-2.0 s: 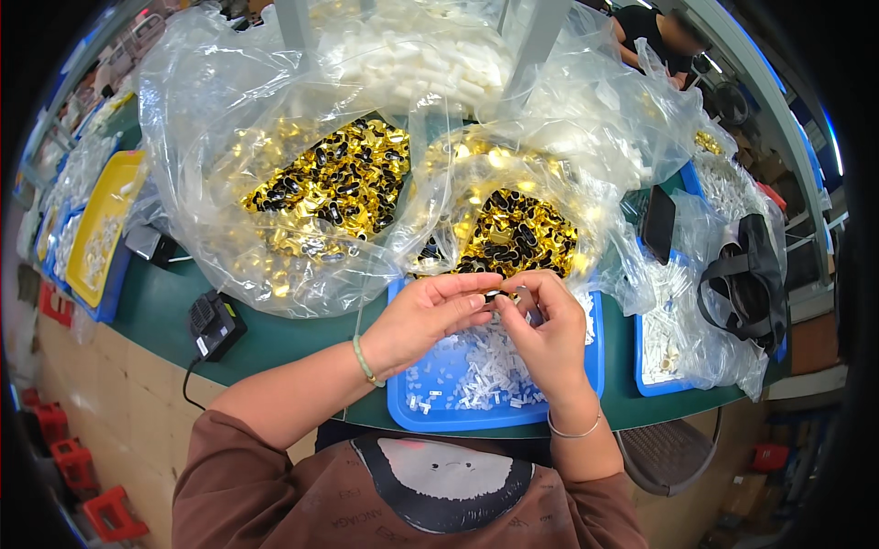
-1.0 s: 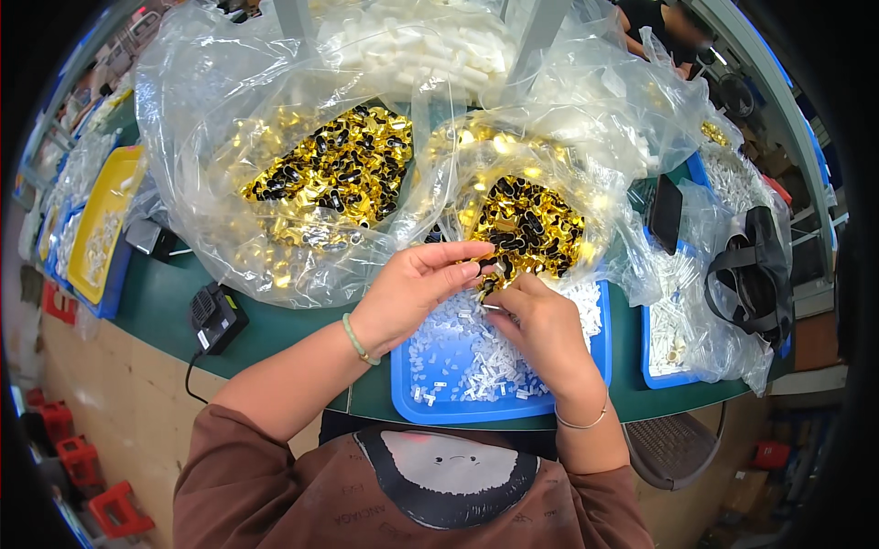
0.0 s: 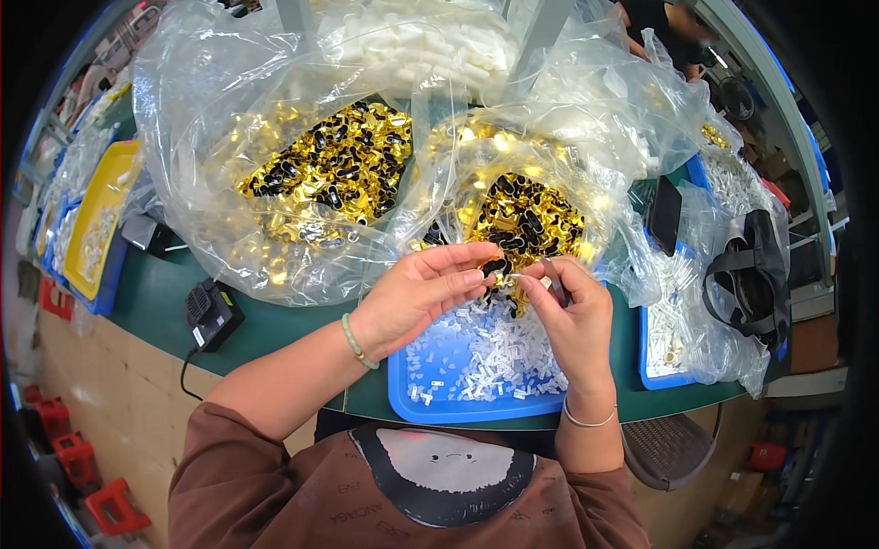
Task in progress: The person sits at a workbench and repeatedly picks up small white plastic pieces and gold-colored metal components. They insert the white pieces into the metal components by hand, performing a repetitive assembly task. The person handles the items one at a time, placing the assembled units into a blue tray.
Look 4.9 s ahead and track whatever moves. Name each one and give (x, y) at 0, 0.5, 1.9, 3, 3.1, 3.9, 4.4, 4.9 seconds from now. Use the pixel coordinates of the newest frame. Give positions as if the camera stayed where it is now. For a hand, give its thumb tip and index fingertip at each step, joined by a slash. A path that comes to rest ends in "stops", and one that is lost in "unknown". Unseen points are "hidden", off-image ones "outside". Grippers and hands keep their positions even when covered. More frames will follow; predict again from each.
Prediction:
gold and black metal component: (493, 266) (497, 277) (501, 277) (486, 283) (483, 282) (475, 263) stops
metal tweezers: (558, 288) (543, 291) (533, 296) (529, 299) (527, 300) (540, 284) stops
left hand: (475, 273)/(491, 246) (477, 279)/(496, 264) (484, 283)/(501, 262) (478, 284)/(495, 270) (480, 286)/(496, 271) (469, 265)/(480, 248) stops
right hand: (524, 283)/(529, 276) (515, 285)/(520, 276) (504, 284)/(517, 281) (502, 294)/(506, 276) (505, 292)/(507, 278) (533, 287)/(539, 272) stops

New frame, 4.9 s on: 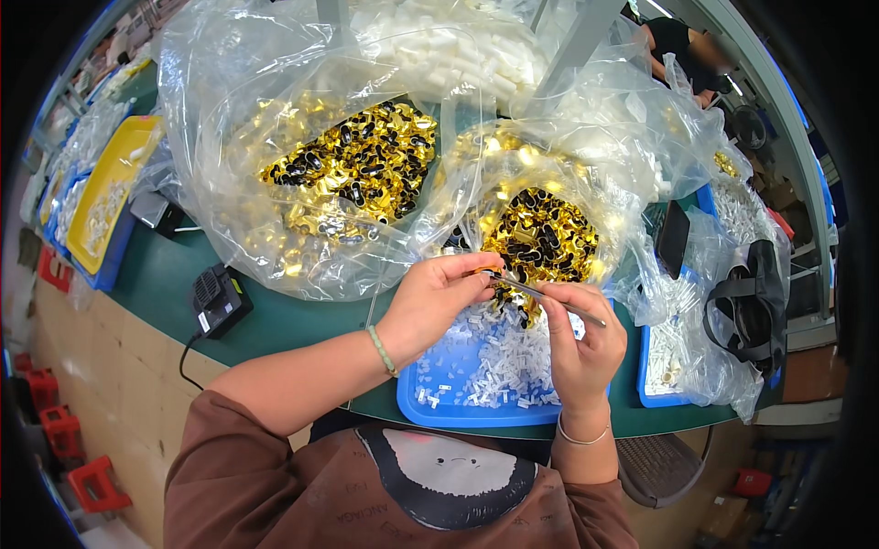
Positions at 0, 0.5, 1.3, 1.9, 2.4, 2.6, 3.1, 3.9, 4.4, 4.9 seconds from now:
gold and black metal component: (489, 273) (490, 279) (491, 287) (489, 273) (490, 269) (484, 267) (495, 262) (506, 274) (509, 283) (503, 275)
metal tweezers: (552, 301) (559, 313) (544, 292) (551, 302) (549, 291) (522, 310) (470, 346) (567, 296) (562, 297) (547, 312)
right hand: (543, 300)/(551, 289) (547, 307)/(557, 298) (562, 314)/(576, 306) (536, 301)/(547, 291) (569, 300)/(580, 291) (518, 347)/(510, 332) (480, 349)/(479, 338) (532, 297)/(529, 293) (529, 297)/(525, 294) (519, 299)/(524, 292)

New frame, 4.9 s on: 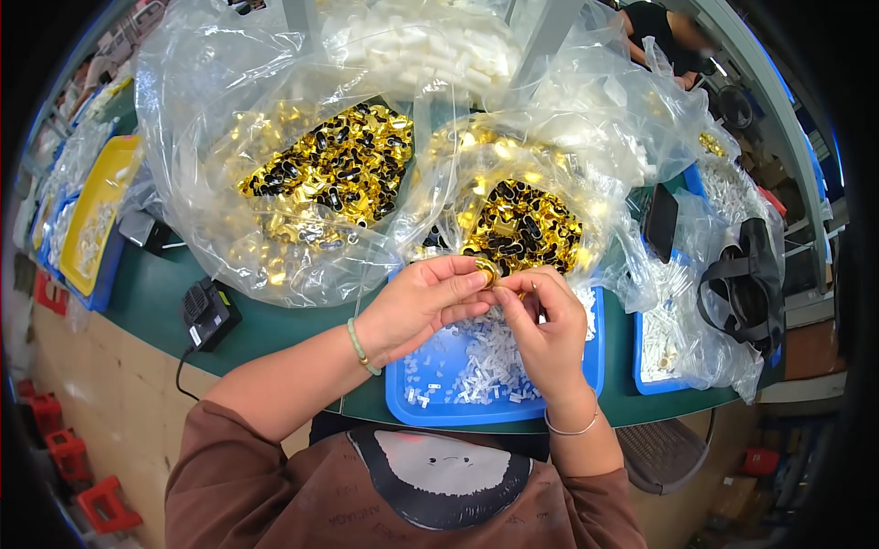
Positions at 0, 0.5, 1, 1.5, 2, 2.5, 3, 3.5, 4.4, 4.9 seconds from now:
gold and black metal component: (486, 270) (493, 275) (492, 277) (490, 277) (439, 218) hidden hidden hidden hidden hidden
gold and black metal component: hidden hidden hidden hidden hidden hidden (481, 304) (492, 302) (486, 272) (491, 285)
metal tweezers: (533, 305) (536, 292) (540, 280) (539, 279) (553, 305) (502, 323) (509, 313) (539, 303) hidden hidden
left hand: (472, 275)/(484, 270) (481, 280)/(494, 271) (481, 286)/(491, 274) (483, 291)/(495, 278) (406, 224)/(434, 203) (472, 310)/(497, 287) (472, 321)/(484, 297) (486, 325)/(498, 298) (468, 264)/(492, 251) (475, 275)/(498, 267)
right hand: (503, 294)/(508, 286) (518, 284)/(514, 283) (516, 281)/(509, 282) (513, 281)/(507, 285) (552, 270)/(537, 262) (500, 322)/(508, 310) (499, 317)/(502, 304) (508, 303)/(511, 304) (511, 306)/(509, 292) (510, 292)/(514, 283)

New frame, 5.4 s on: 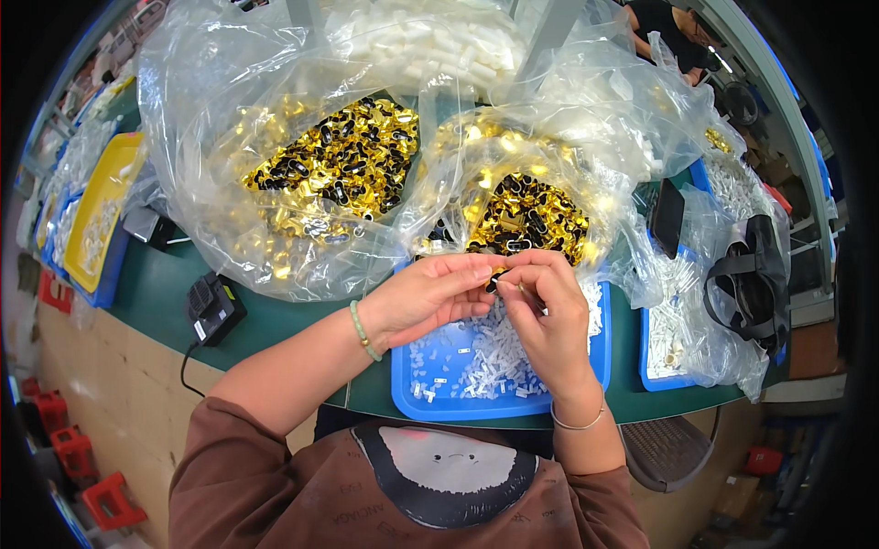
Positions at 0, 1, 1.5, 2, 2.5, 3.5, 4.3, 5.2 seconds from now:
gold and black metal component: (496, 279) (496, 281) (498, 285) (498, 292) (492, 297) (488, 287) (479, 278) (480, 257)
metal tweezers: hidden hidden (525, 300) (531, 305) (521, 307) (525, 302) hidden (546, 283)
left hand: (482, 265)/(504, 264) (482, 268)/(506, 269) (486, 283)/(505, 278) (488, 295)/(513, 289) (483, 293)/(509, 294) (488, 290)/(513, 282) (477, 277)/(497, 268) (467, 253)/(490, 244)
right hand: (507, 292)/(512, 282) (506, 288)/(513, 279) (508, 296)/(503, 270) (501, 306)/(502, 282) (492, 309)/(497, 287) (505, 304)/(507, 282) (554, 276)/(542, 266) (536, 287)/(541, 273)

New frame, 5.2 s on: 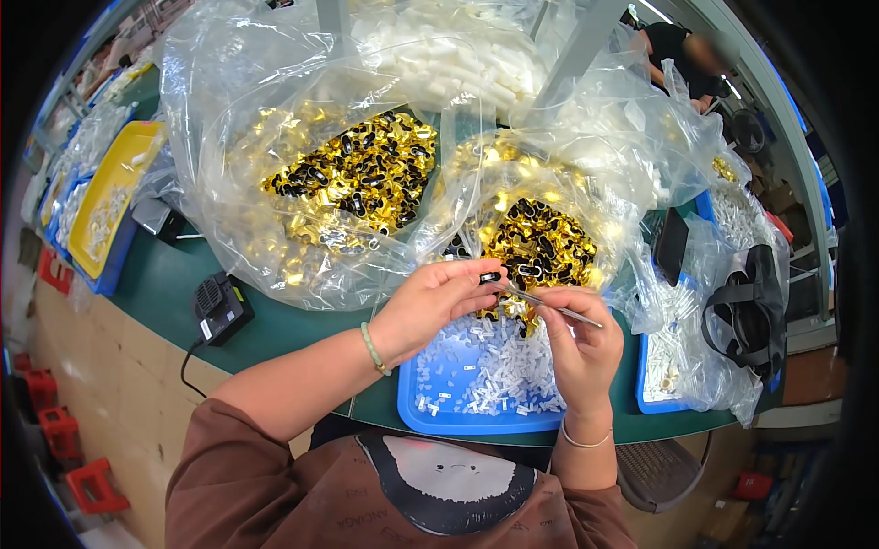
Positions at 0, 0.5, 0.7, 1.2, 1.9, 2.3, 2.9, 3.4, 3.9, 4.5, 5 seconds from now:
gold and black metal component: (490, 277) (489, 279) (491, 281) (490, 279) (494, 282) (494, 275) (493, 275) (489, 279) (493, 282) (504, 297) (508, 301)
metal tweezers: (554, 306) (554, 308) (551, 309) (552, 311) (549, 312) (522, 325) (489, 340) (495, 341) hidden hidden (540, 327)
left hand: (478, 273)/(500, 265) (479, 275)/(502, 266) (480, 275)/(503, 266) (480, 275)/(500, 265) (484, 280)/(500, 267) (486, 275)/(502, 268) (485, 273)/(505, 266) (483, 268)/(500, 263) (485, 274)/(501, 266) (497, 302)/(505, 284) (496, 310)/(501, 291)
right hand: (543, 309)/(550, 297) (540, 310)/(545, 301) (539, 312)/(543, 301) (541, 314)/(546, 303) (542, 313)/(547, 305) (564, 328)/(560, 322) (493, 357)/(501, 346) (497, 354)/(502, 342) (513, 324)/(520, 318) (525, 309)/(531, 307) (522, 311)/(538, 307)

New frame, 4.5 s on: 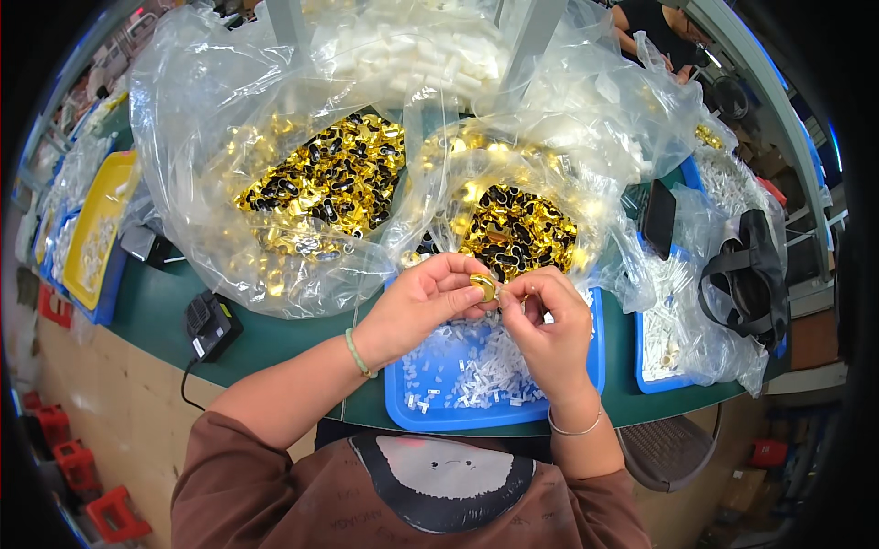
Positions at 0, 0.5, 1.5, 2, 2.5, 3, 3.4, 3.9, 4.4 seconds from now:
gold and black metal component: (483, 287) (487, 291) (487, 294) (487, 297) (486, 297) (478, 279) (400, 203) hidden hidden
metal tweezers: hidden (523, 315) hidden hidden (515, 326) (501, 322) (490, 318) (478, 315) hidden
left hand: (476, 293)/(483, 274) (476, 301)/(480, 281) (478, 307)/(476, 286) (479, 310)/(485, 287) (477, 310)/(482, 286) (471, 291)/(474, 268) (362, 202)/(400, 188) (453, 313)/(470, 296) (470, 314)/(481, 290)
right hand: (506, 297)/(511, 295) (503, 300)/(518, 294) (502, 301)/(512, 298) (508, 311)/(516, 304) (501, 311)/(513, 300) (509, 304)/(501, 279) (519, 292)/(517, 262) (480, 325)/(483, 304) (499, 313)/(496, 289)

